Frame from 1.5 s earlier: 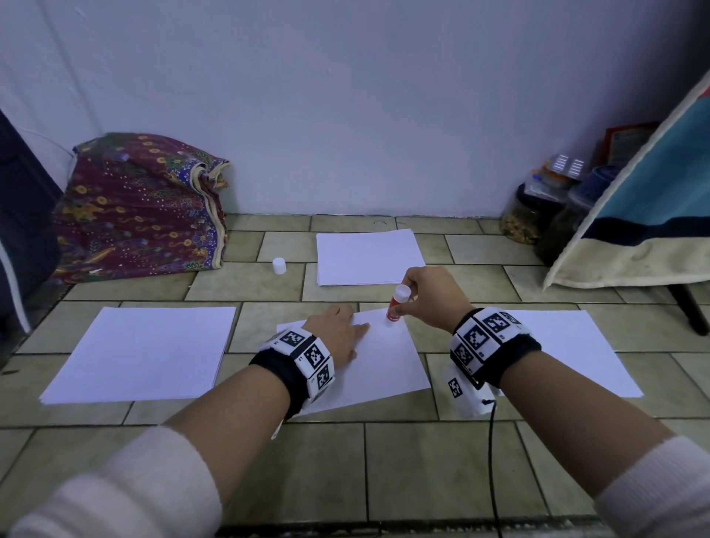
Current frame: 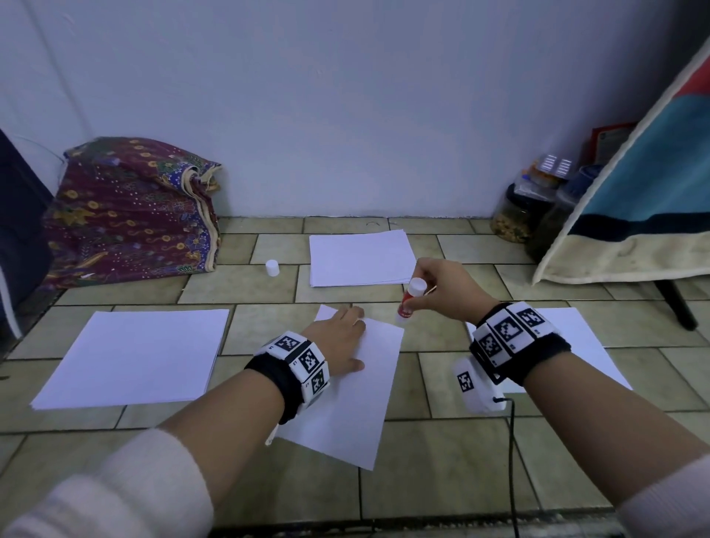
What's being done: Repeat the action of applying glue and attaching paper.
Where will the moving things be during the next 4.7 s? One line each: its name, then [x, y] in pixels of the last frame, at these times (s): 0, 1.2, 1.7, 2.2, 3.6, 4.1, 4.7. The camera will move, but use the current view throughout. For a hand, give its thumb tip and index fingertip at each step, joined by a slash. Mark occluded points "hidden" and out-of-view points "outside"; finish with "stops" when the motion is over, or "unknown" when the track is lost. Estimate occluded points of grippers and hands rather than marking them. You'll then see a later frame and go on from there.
red and white glue stick: [410, 298] [374, 316] [419, 373] [434, 269] [279, 277] stops
white paper sheet: [346, 386] [359, 385] [363, 387] [354, 367] [321, 376] stops
white paper sheet: [568, 338] [568, 338] [568, 338] [568, 338] [568, 338] [568, 338] [534, 343]
left hand: [366, 361]/[358, 325] [358, 364]/[352, 322] [342, 347]/[350, 323] [325, 367]/[320, 325] [321, 372]/[310, 323] [315, 370]/[303, 318] [323, 372]/[301, 320]
right hand: [406, 310]/[418, 292] [376, 322]/[371, 309] [419, 378]/[410, 363] [437, 261]/[439, 264] [282, 290]/[288, 277] [413, 316]/[421, 287] [490, 364]/[512, 311]

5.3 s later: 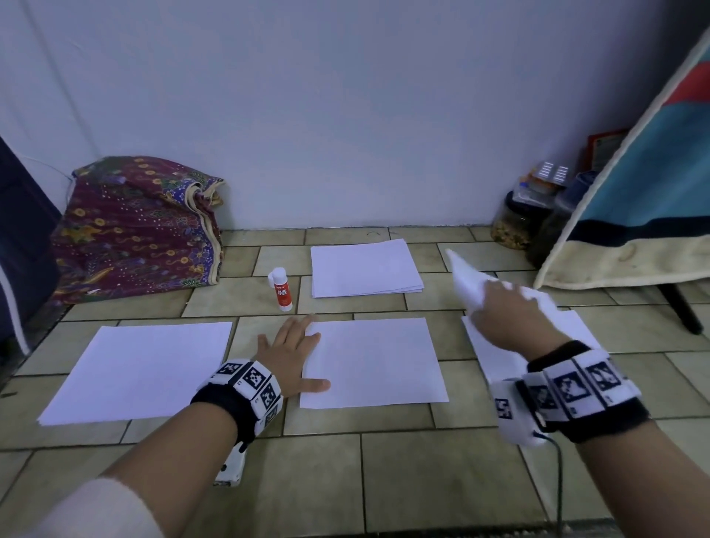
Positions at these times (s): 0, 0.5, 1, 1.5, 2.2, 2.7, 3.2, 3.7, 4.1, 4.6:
white paper sheet: [510, 305] [380, 353] [380, 355] [379, 357] [379, 358] [378, 356] [375, 360] stops
left hand: [334, 387]/[319, 335] [332, 405]/[317, 332] [333, 405]/[318, 333] [333, 406]/[318, 334] [332, 404]/[317, 334] [333, 398]/[317, 333] [323, 400]/[311, 335] [315, 403]/[311, 337] [316, 402]/[312, 335] [306, 407]/[296, 321]
right hand: [481, 310]/[488, 286] [335, 349]/[353, 339] [333, 349]/[355, 339] [335, 355]/[355, 342] [332, 352]/[354, 339] [331, 354]/[355, 328] [329, 370]/[346, 347] [330, 372]/[344, 346] [328, 372]/[344, 346] [338, 362]/[346, 345]

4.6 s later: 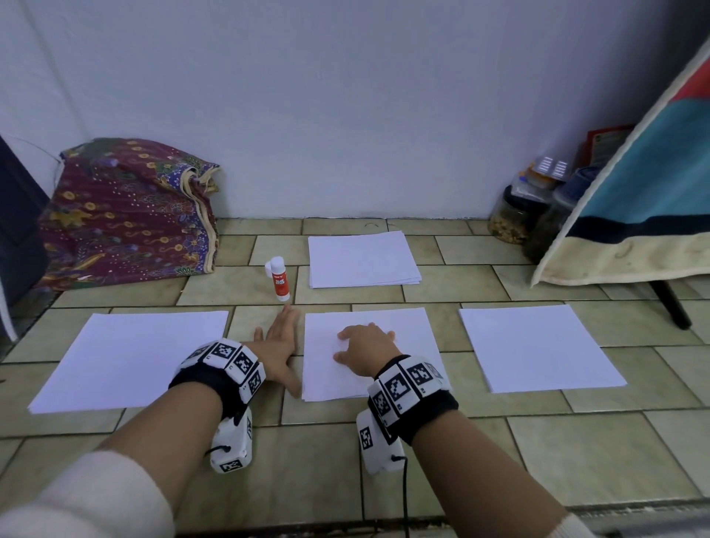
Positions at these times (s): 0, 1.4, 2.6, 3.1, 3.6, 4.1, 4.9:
white paper sheet: [373, 353] [370, 353] [370, 353] [370, 353] [370, 353] [360, 374] [380, 394]
left hand: [303, 397]/[293, 311] [303, 397]/[301, 310] [316, 369]/[302, 313] [326, 399]/[315, 316] [326, 398]/[315, 316] [342, 376]/[343, 344] [335, 386]/[331, 320]
right hand: [336, 353]/[344, 335] [315, 390]/[344, 329] [333, 378]/[343, 333] [334, 381]/[345, 311] [389, 356]/[413, 307] [389, 345]/[394, 334] [373, 396]/[369, 327]

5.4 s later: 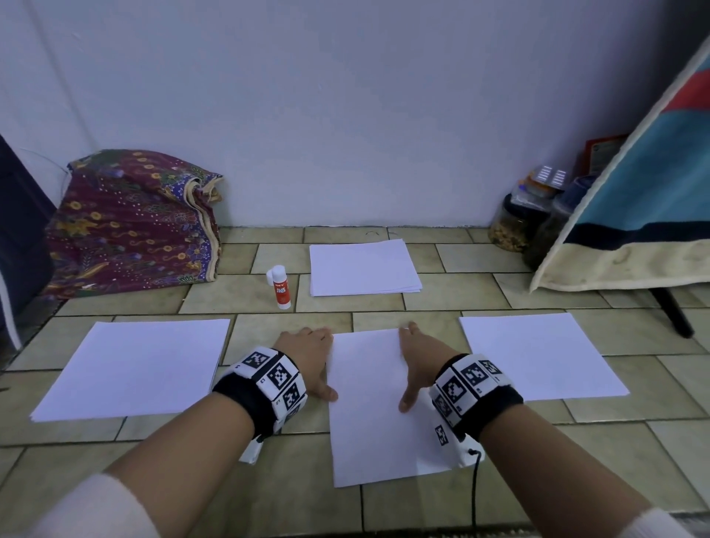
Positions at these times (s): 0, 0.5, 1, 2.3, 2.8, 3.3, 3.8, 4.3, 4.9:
white paper sheet: [383, 403] [381, 377] [365, 372] [367, 376] [368, 374] [369, 372] [380, 348] [376, 356] [372, 362]
left hand: [339, 394]/[329, 332] [341, 376]/[339, 351] [337, 397]/[327, 324] [322, 420]/[317, 328] stops
right hand: [401, 409]/[404, 326] [348, 378]/[359, 344] [359, 394]/[362, 332] [423, 408]/[416, 323] [410, 383]/[412, 327] [428, 356]/[440, 318] [431, 308]/[421, 310] [412, 323]/[402, 312] [432, 353]/[425, 337]

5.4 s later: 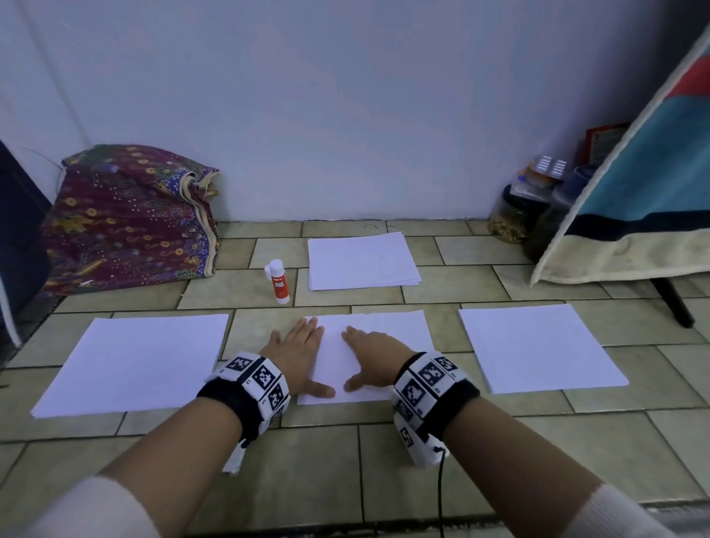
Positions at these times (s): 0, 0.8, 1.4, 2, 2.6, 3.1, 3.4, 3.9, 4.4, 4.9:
white paper sheet: [369, 355] [369, 355] [369, 355] [369, 355] [370, 353] [388, 328] [382, 274] [362, 257] [357, 260] [363, 260]
left hand: [333, 392]/[318, 324] [333, 393]/[319, 325] [333, 393]/[319, 327] [312, 395]/[304, 320] [314, 396]/[302, 320] [324, 402]/[301, 320] [320, 401]/[302, 318] [319, 401]/[303, 320] [316, 404]/[305, 320] [330, 405]/[302, 321]
right hand: [342, 385]/[344, 328] [371, 394]/[383, 323] [364, 384]/[358, 323] [414, 372]/[419, 312] [411, 343]/[418, 308] [434, 333]/[423, 313] [428, 288]/[420, 265] [407, 255]/[393, 245] [400, 270]/[392, 256] [386, 335]/[422, 290]

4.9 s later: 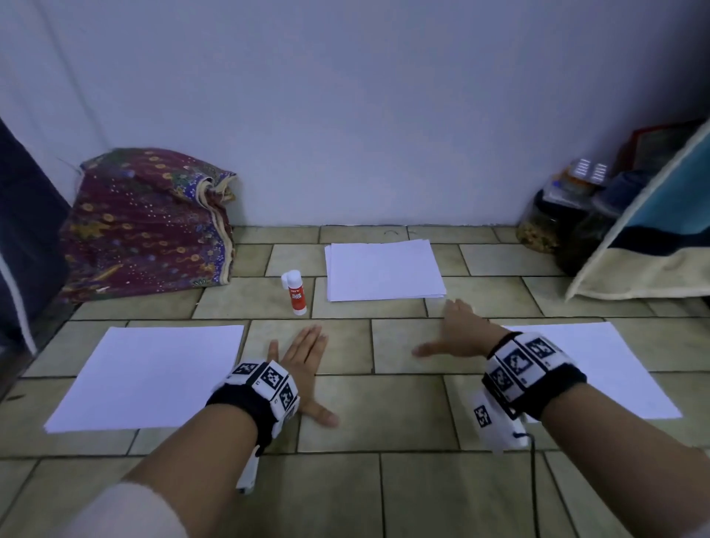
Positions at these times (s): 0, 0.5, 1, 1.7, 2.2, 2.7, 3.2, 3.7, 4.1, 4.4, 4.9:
red and white glue stick: [296, 293] [296, 293] [296, 293] [296, 293] [296, 293] [296, 293] [296, 293] [319, 287] [407, 306] [422, 317] [409, 320]
white paper sheet: [151, 375] [151, 375] [151, 375] [157, 373] [313, 376] [347, 381] [349, 381] stops
left hand: [350, 428]/[319, 334] [337, 418]/[320, 330] [272, 371]/[255, 312] [190, 360]/[180, 345] [361, 380]/[357, 366] [339, 399]/[372, 360] [342, 408]/[351, 349] [340, 405]/[350, 349] [340, 406]/[350, 346] [350, 404]/[351, 345] [371, 404]/[376, 348]
right hand: [409, 352]/[447, 303] [441, 431]/[462, 332] [439, 431]/[462, 332] [441, 431]/[462, 332] [439, 430]/[461, 331] [437, 353]/[452, 344] [327, 321]/[319, 297] [316, 301]/[328, 295] [398, 316]/[411, 305] [415, 333]/[432, 317] [412, 335]/[414, 318]

